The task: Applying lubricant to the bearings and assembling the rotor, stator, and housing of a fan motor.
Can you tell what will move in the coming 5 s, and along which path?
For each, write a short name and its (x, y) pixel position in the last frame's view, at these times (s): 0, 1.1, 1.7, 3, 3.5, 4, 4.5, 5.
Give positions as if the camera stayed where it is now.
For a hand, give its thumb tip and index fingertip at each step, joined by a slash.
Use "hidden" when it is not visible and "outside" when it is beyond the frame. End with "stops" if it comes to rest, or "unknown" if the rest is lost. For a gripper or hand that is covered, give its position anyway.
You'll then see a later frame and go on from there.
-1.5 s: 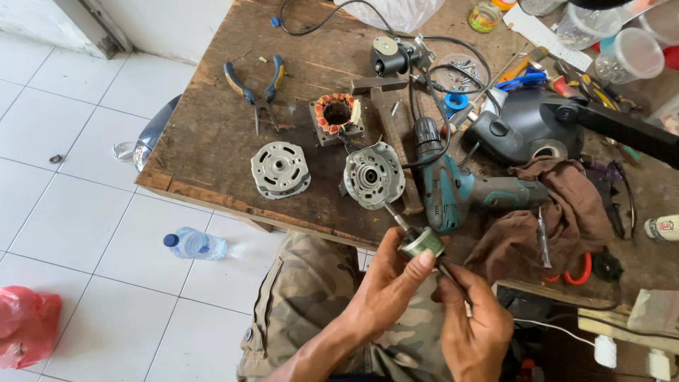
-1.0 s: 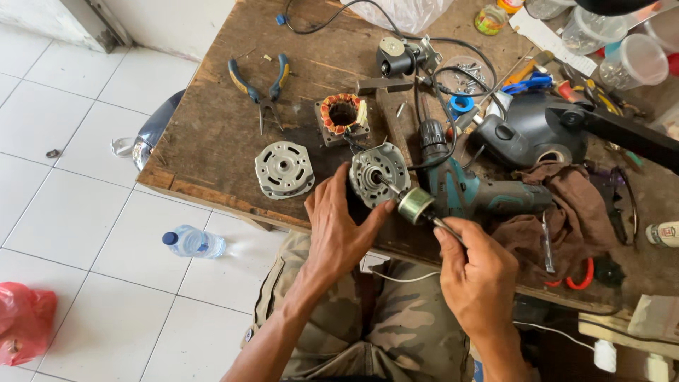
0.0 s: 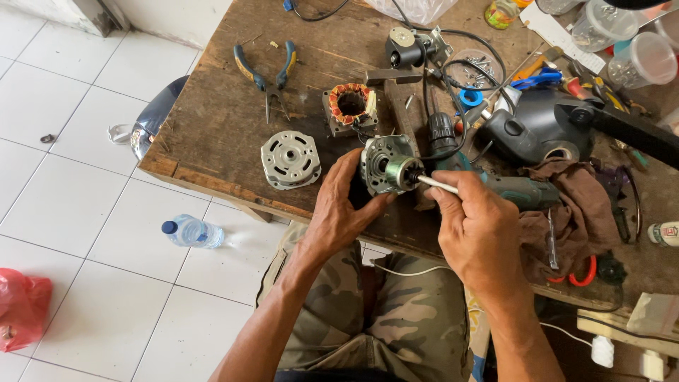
green motor rotor with steel shaft: (403, 173) (396, 165) (395, 167) (398, 168) (439, 174) (466, 191) (442, 225) (440, 261)
left hand: (392, 201)/(369, 157) (402, 202)/(371, 156) (403, 203)/(371, 156) (404, 203)/(370, 157) (398, 199)/(370, 158) (398, 201)/(370, 156) (441, 261)/(420, 213) (461, 280)/(446, 250)
right hand: (436, 193)/(439, 183) (426, 171)/(453, 193) (428, 169)/(455, 198) (427, 169)/(455, 189) (497, 178)/(497, 189) (523, 200)/(520, 210) (477, 256)/(462, 251) (502, 269)/(513, 272)

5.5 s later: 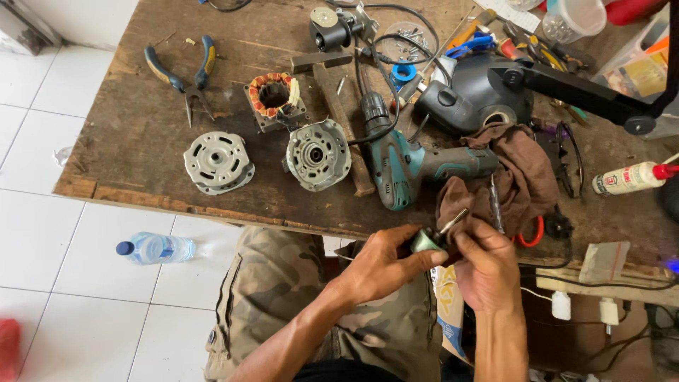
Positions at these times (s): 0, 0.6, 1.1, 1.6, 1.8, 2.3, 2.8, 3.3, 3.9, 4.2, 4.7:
green motor rotor with steel shaft: (428, 243) (432, 234) (433, 234) (409, 232) (404, 229) (404, 218) (458, 155) (441, 131) (435, 133) stops
stator with copper windings: (275, 100) (275, 100) (275, 100) (275, 100) (275, 100) (275, 100) (275, 100) (275, 100) (275, 100) (272, 101) (273, 71)
brown cloth rag: (503, 187) (497, 182) (501, 185) (495, 183) (438, 181) stops
left hand: (442, 258)/(433, 249) (445, 251)/(436, 244) (443, 256)/(423, 223) (423, 245)/(416, 230) (413, 242)/(415, 225) (382, 231)/(398, 223) (301, 190)/(273, 160) (308, 191)/(275, 153) (329, 197)/(293, 150) (329, 200)/(296, 156) (331, 195)/(299, 159)
right hand: (457, 238)/(457, 233) (451, 219)/(451, 224) (440, 213)/(440, 213) (465, 204)/(471, 195) (481, 226)/(505, 207) (421, 256)/(412, 249) (482, 183)/(479, 181) (470, 149)/(471, 149) (361, 85)/(393, 67) (225, 89)/(289, 60) (244, 80)/(276, 58)

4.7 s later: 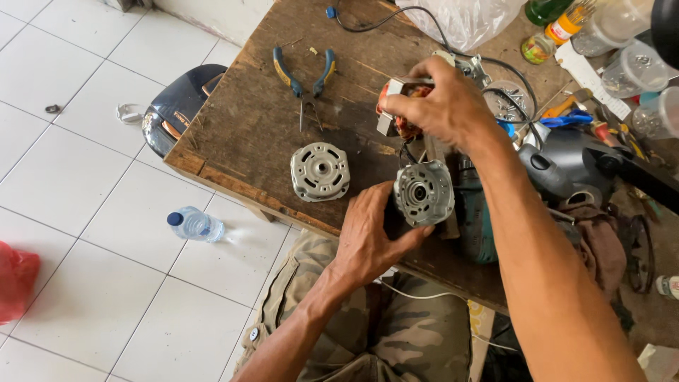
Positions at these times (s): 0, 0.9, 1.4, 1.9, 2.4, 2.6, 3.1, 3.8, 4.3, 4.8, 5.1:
deep metal rear motor housing: (423, 193) (406, 183) (402, 188) (404, 183) (407, 188) (405, 187) (404, 192) (404, 197) (400, 196) stops
stator with copper windings: (403, 108) (439, 172) (432, 189) (430, 208) (432, 219) (429, 217) (421, 212) (412, 212) (395, 196) stops
left hand: (427, 236)/(401, 192) (422, 222)/(395, 189) (412, 232)/(391, 191) (394, 200)/(378, 174) (409, 210)/(392, 179) (407, 207)/(394, 175) (384, 185)/(429, 193) (385, 200)/(409, 194) (370, 186)/(407, 188) (367, 187)/(403, 194) (366, 189)/(406, 197)
right hand: (384, 112)/(409, 97) (421, 202)/(461, 192) (414, 220)/(461, 175) (404, 239)/(472, 194) (402, 249)/(478, 219) (402, 246)/(471, 216) (392, 237)/(468, 198) (391, 252)/(465, 201) (580, 248)/(593, 233) (498, 277)/(511, 276) (504, 274)/(521, 263)

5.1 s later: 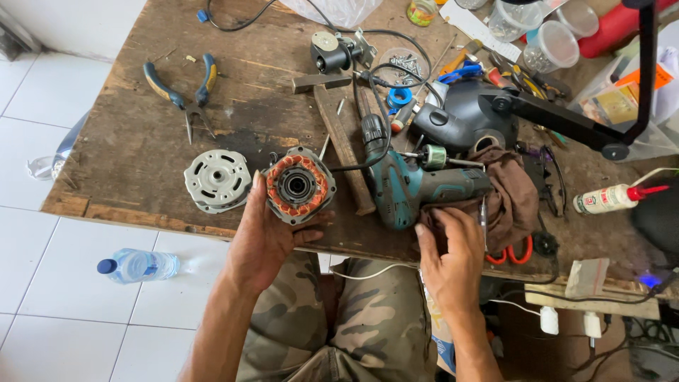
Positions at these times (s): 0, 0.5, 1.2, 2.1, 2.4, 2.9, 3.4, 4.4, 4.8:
stator with copper windings: (298, 186) (298, 187) (305, 188) (299, 185) (304, 184) (316, 190) (312, 191) stops
white oil bottle with red nozzle: (606, 199) (606, 199) (606, 199) (613, 195) (591, 183) (373, 191) (342, 185) (326, 192) (329, 188)
left hand: (258, 184)/(311, 182) (255, 185)/(311, 179) (260, 186)/(311, 174) (255, 187)/(308, 178) (257, 186)/(316, 183) (270, 190)/(316, 179) (264, 191)/(312, 173) stops
right hand: (422, 233)/(435, 217) (285, 220)/(316, 172) (292, 223)/(329, 171) (591, 183)/(620, 185) (571, 191)/(586, 203) (382, 219)/(362, 172) (354, 179)/(340, 180) (341, 183)/(327, 182) (357, 188)/(332, 180)

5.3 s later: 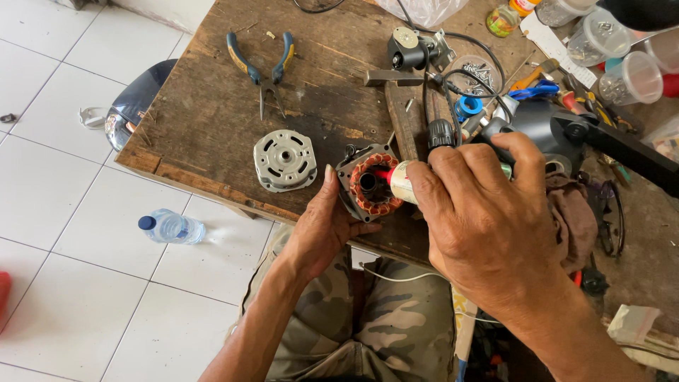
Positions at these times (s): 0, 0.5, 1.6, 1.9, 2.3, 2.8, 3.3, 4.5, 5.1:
green motor rotor with steel shaft: (505, 170) (505, 170) (505, 170) (505, 170) (505, 170) (505, 170) (496, 170) (442, 230) (390, 202)
deep metal rear motor housing: (366, 180) (366, 181) (360, 178) (358, 174) (354, 174) (366, 169) (357, 172) stops
stator with copper windings: (372, 184) (373, 184) (365, 182) (358, 176) (351, 176) (374, 185) (365, 187) (370, 181) (373, 184)
white oil bottle with red nozzle: (407, 181) (407, 190) (520, 214) outside outside (664, 236) (652, 238) stops
left hand: (329, 176)/(373, 169) (329, 176)/(373, 170) (320, 175)/(370, 174) (321, 169)/(364, 168) (315, 166)/(358, 167) (334, 171)/(372, 165) (321, 174)/(359, 162) (324, 175)/(366, 160) (331, 181)/(364, 166)
right hand: (430, 180)/(418, 173) (428, 182)/(423, 189) (483, 233)/(513, 188) outside (660, 239)/outside (628, 234)/(674, 239) (535, 190)/(530, 182) (490, 270)/(502, 268) (422, 236)/(441, 236)

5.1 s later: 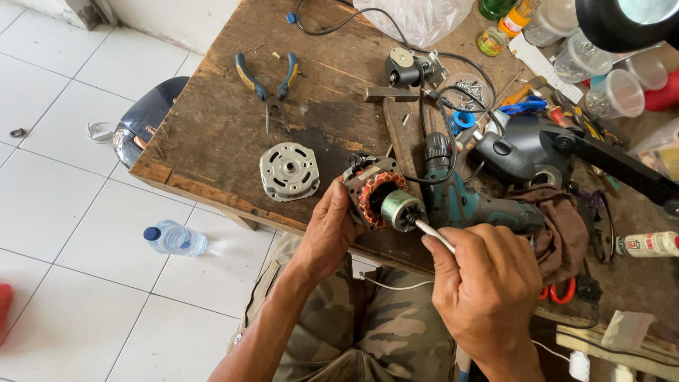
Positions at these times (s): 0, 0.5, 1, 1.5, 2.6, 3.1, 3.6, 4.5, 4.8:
green motor rotor with steel shaft: (402, 210) (394, 204) (394, 206) (390, 201) (386, 183) (400, 188) (384, 183) (355, 173) (332, 160)
deep metal rear motor housing: (366, 180) (371, 182) (371, 184) (371, 183) (363, 171) (371, 170) (357, 159) (329, 141) (324, 135)
stator with copper windings: (380, 195) (385, 197) (387, 199) (386, 199) (381, 181) (392, 182) (373, 167) (344, 161) (333, 154)
slotted silver front motor cover: (290, 171) (290, 171) (290, 171) (290, 171) (290, 171) (284, 158) (399, 186) (382, 211) (382, 211)
left hand: (341, 192)/(371, 178) (349, 195)/(373, 184) (349, 195)/(374, 189) (350, 195)/(371, 186) (372, 182)/(373, 168) (392, 189)/(358, 164) (349, 174)/(332, 153) (341, 172)/(325, 142) (320, 157)/(317, 139)
right hand: (429, 243)/(447, 243) (408, 227)/(432, 244) (407, 225)/(428, 239) (395, 219)/(428, 248) (387, 203)/(418, 185) (282, 200)/(248, 152) (362, 209)/(418, 127) (516, 267)/(557, 260) (639, 258)/outside

